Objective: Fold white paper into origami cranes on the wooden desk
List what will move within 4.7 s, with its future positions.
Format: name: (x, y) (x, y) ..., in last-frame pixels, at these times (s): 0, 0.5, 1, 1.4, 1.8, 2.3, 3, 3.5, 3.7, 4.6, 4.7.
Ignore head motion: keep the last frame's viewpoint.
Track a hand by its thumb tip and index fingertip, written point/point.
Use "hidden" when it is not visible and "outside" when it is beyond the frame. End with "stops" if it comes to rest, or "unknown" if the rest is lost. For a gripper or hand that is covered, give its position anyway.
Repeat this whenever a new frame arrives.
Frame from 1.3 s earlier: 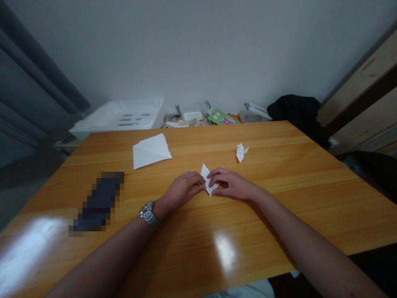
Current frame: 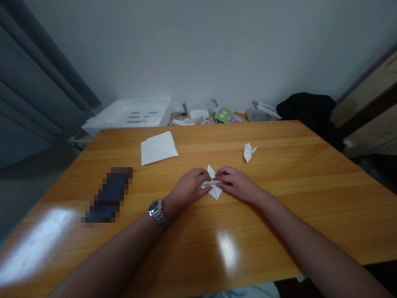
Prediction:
left hand: (211, 187)/(212, 182) (210, 182)/(210, 182) (209, 178)/(208, 180) (208, 177)/(207, 177) (207, 177)/(206, 175) (208, 177)/(206, 173) (210, 169)/(209, 164) (209, 176)/(209, 172) (209, 178)/(206, 173) (212, 172)/(212, 173) (211, 170)/(212, 172)
right hand: (217, 185)/(212, 184) (215, 183)/(215, 184) (217, 181)/(218, 181) (217, 177)/(219, 178) (216, 177)/(217, 174) (216, 179)/(215, 175) (214, 185)/(219, 180) (219, 179)/(216, 173) (218, 180)/(216, 172) (215, 173)/(213, 172) (216, 172)/(213, 171)

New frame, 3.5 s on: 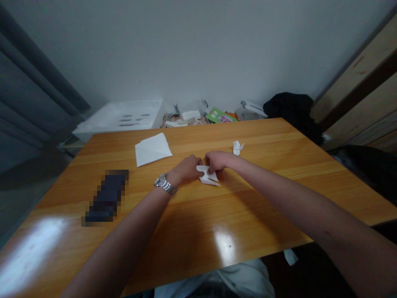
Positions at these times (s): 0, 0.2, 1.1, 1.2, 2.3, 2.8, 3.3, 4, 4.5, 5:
left hand: (202, 174)/(202, 170) (202, 175)/(200, 171) (205, 169)/(205, 170) (204, 168)/(205, 169) (207, 172)/(206, 168) (206, 167)/(206, 162) (209, 167)/(207, 166) (208, 165)/(205, 167) (206, 163)/(203, 165) (210, 170)/(210, 168)
right hand: (212, 175)/(209, 170) (211, 177)/(209, 170) (208, 170)/(206, 169) (208, 169)/(206, 168) (215, 170)/(210, 168) (212, 167)/(212, 162) (211, 169)/(212, 169) (213, 165)/(214, 167) (216, 163)/(212, 166) (213, 169)/(212, 172)

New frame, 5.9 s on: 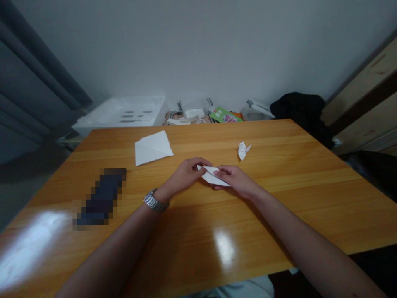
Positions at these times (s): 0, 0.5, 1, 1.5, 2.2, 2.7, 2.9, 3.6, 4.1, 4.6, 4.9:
left hand: (205, 170)/(212, 167) (203, 163)/(210, 161) (207, 161)/(208, 159) (210, 162)/(209, 163) (196, 153)/(198, 158) (203, 162)/(202, 162) (205, 165)/(206, 167) (209, 169)/(209, 169) (209, 168)/(208, 168) (207, 172)/(206, 173) (209, 175)/(208, 177)

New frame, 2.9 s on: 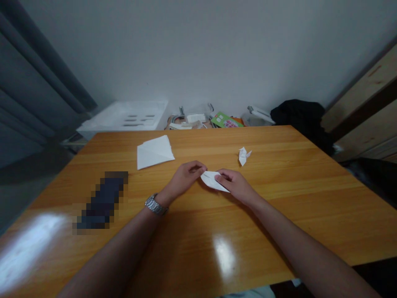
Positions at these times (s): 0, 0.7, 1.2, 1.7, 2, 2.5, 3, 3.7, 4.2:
partly folded white origami paper: (213, 180) (216, 185) (216, 186) (214, 185) (215, 188) (214, 188) (215, 188) (213, 184) (216, 186)
left hand: (206, 170)/(207, 171) (210, 174)/(210, 174) (211, 173)/(210, 173) (208, 177)/(207, 178) (211, 180)/(209, 181) (210, 179)/(210, 181) (211, 181)/(208, 184) (206, 171)/(206, 168) (208, 166)/(208, 169)

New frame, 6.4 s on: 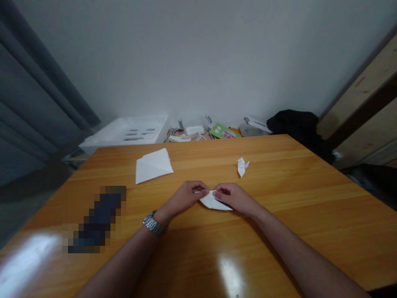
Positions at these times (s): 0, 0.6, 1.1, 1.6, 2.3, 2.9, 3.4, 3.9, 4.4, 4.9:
partly folded white origami paper: (213, 200) (215, 203) (208, 180) (217, 187) (214, 190) (214, 192) (214, 192) (214, 191) (213, 187) (211, 186)
left hand: (209, 191)/(210, 193) (212, 196)/(211, 197) (204, 181)/(201, 183) (212, 185)/(209, 186) (209, 186)/(206, 180) (212, 189)/(211, 187) (213, 190)/(214, 185) (212, 188)/(213, 184) (211, 186)/(212, 182) (208, 184)/(207, 176)
right hand: (213, 193)/(214, 198) (213, 196)/(215, 200) (220, 176)/(218, 184) (216, 186)/(214, 187) (217, 189)/(212, 184) (217, 189)/(210, 185) (218, 190)/(212, 185) (217, 192)/(212, 183) (217, 190)/(212, 179) (217, 186)/(214, 178)

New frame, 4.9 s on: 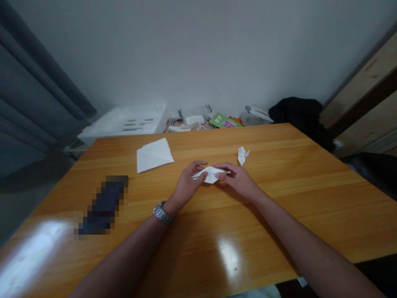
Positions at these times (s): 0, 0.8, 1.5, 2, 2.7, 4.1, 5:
left hand: (208, 173)/(207, 165) (206, 172)/(206, 167) (208, 173)/(205, 168) (208, 174)/(205, 168) (213, 176)/(209, 171) (212, 175)/(210, 178) (210, 173)/(209, 177)
right hand: (217, 174)/(213, 167) (219, 171)/(212, 167) (221, 168)/(221, 168) (220, 169)/(221, 166) (219, 170)/(219, 168) (218, 171)/(219, 169) (218, 171)/(220, 173)

